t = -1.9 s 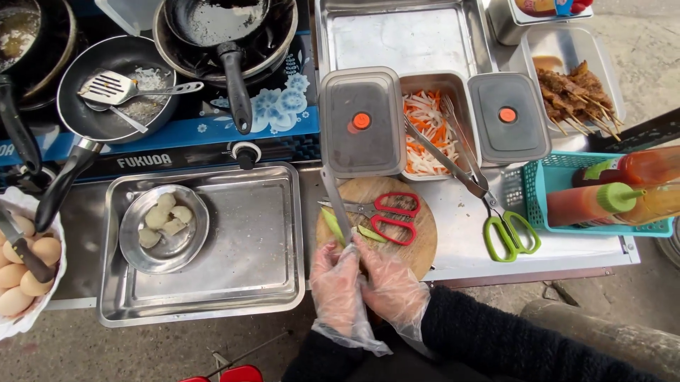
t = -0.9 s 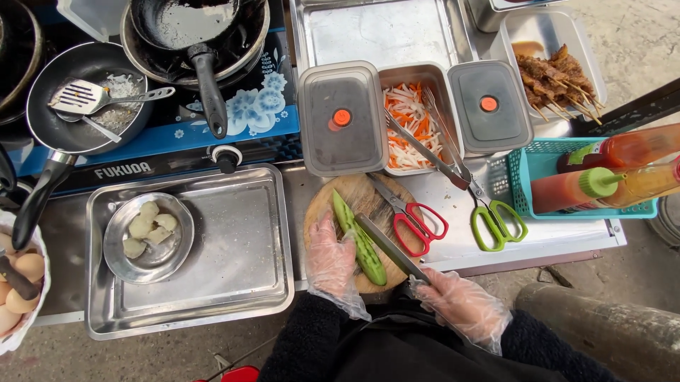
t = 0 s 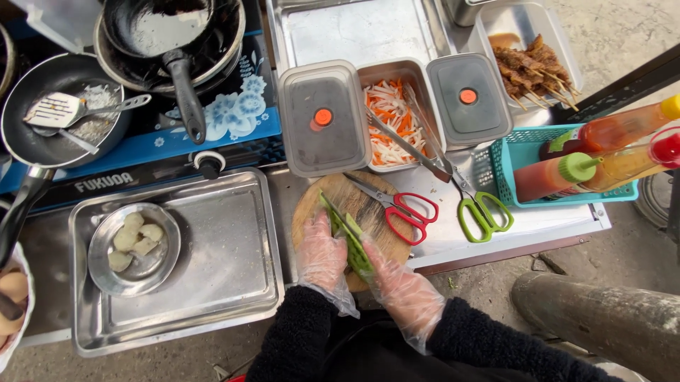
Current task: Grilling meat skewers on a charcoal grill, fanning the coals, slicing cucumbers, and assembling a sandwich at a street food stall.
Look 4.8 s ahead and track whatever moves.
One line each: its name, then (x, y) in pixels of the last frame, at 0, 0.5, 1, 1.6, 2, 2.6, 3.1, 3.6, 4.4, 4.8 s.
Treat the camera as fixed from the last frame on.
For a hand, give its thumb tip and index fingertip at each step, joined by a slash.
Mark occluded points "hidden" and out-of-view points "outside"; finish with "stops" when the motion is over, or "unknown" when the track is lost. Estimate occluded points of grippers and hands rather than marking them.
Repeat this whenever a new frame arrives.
kitchen knife with wooden handle: (361, 244) (367, 244) (354, 240) (361, 247) (373, 253) (366, 254) (380, 257) (377, 256) (382, 257) (373, 262)
left hand: (342, 235)/(325, 208) (342, 232)/(320, 209) (344, 242)/(316, 205) (352, 248)/(316, 209) (353, 258)/(321, 216) (352, 258)/(322, 217) (347, 247)/(322, 209) (351, 256)/(327, 214) stops
right hand: (381, 286)/(368, 242) (393, 282)/(373, 239) (386, 278)/(363, 238) (393, 289)/(374, 249) (400, 288)/(383, 249) (385, 281)/(372, 248) (397, 284)/(385, 249) (398, 287)/(386, 250) (401, 291)/(391, 255) (387, 287)/(380, 251)

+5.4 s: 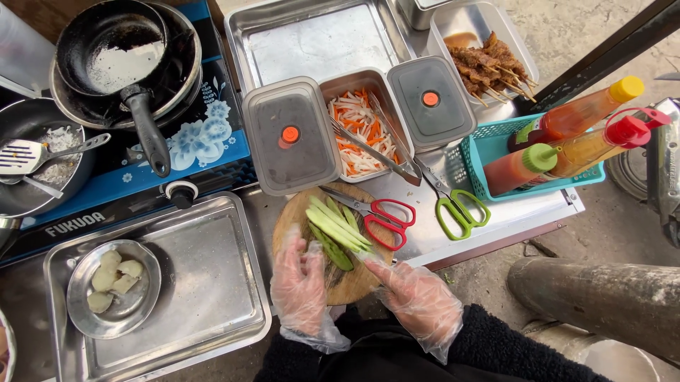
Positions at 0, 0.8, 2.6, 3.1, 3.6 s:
kitchen knife with wooden handle: (363, 255) (394, 269) (269, 255) stops
green cucumber piece: (333, 240) (349, 240) (332, 243) hidden hidden
small gray lid with orange valve: (430, 100) (430, 100) (421, 100) (425, 29) hidden
left hand: (323, 246)/(299, 227) (348, 226)/(345, 225) unknown
right hand: (391, 292)/(367, 261) (423, 296)/(397, 267) (442, 127)/(461, 108) (473, 45)/(465, 48) unknown

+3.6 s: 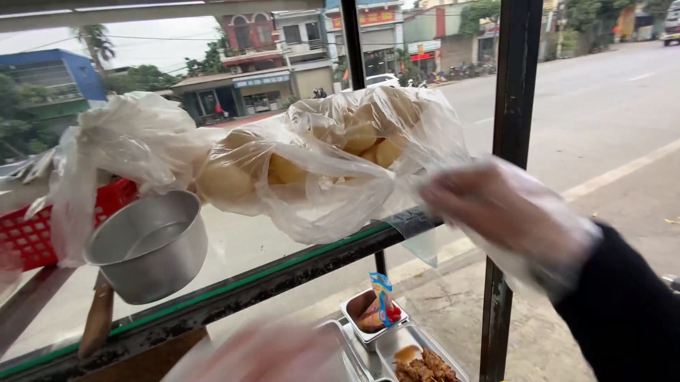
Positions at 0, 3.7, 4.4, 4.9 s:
left hand: (419, 343)/(402, 318) outside outside outside
right hand: (420, 191)/(441, 207) outside outside outside

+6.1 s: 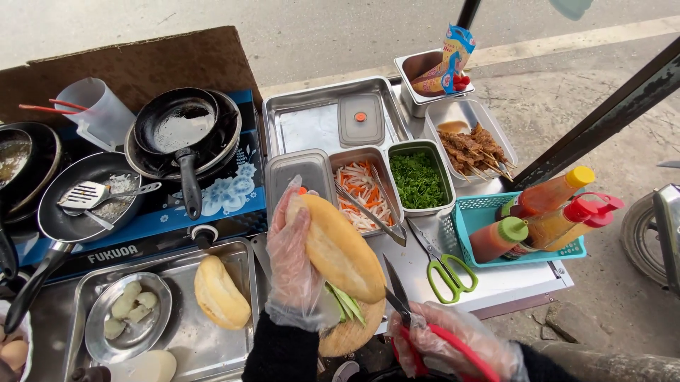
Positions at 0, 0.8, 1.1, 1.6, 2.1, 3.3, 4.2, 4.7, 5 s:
red-handled scissors: (414, 322) (421, 319) (421, 310) (418, 288) (412, 321) (397, 278) (417, 298) (389, 300) (378, 279)
golden bread roll: (337, 247) (358, 284) (365, 291) (363, 276) (334, 240) (326, 257) (285, 201) stops
pale golden bread roll: (221, 292) (221, 292) (221, 292) (221, 292) (221, 292) (221, 292) (221, 287) (238, 283) (344, 231)
left hand: (308, 211)/(298, 186) (350, 252)/(338, 207) (372, 277)/(345, 212) (392, 279)/(333, 200) (335, 221)/(301, 181) (314, 255)/(317, 251) (207, 290)/(205, 257) (232, 279)/(226, 258) (333, 248)/(311, 221)
right hand: (412, 329)/(397, 340) (419, 326)/(404, 338) (410, 317)/(412, 341) (396, 287)/(405, 310) (388, 325)/(388, 327) (383, 265)/(376, 294) (403, 284)/(391, 307) (364, 318)/(356, 298) (363, 290)/(363, 246)

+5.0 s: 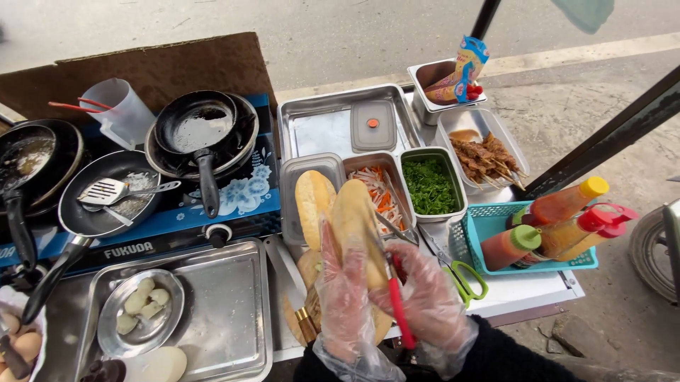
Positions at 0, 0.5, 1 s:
red-handled scissors: (394, 281) (445, 312) (421, 287)
pale golden bread roll: (359, 233) (342, 200) (359, 206)
left hand: (348, 249)/(327, 223) (325, 193)/(326, 184) (351, 204)/(343, 196)
right hand: (378, 292)/(379, 249) (448, 316)/(418, 320) (418, 282)/(398, 292)

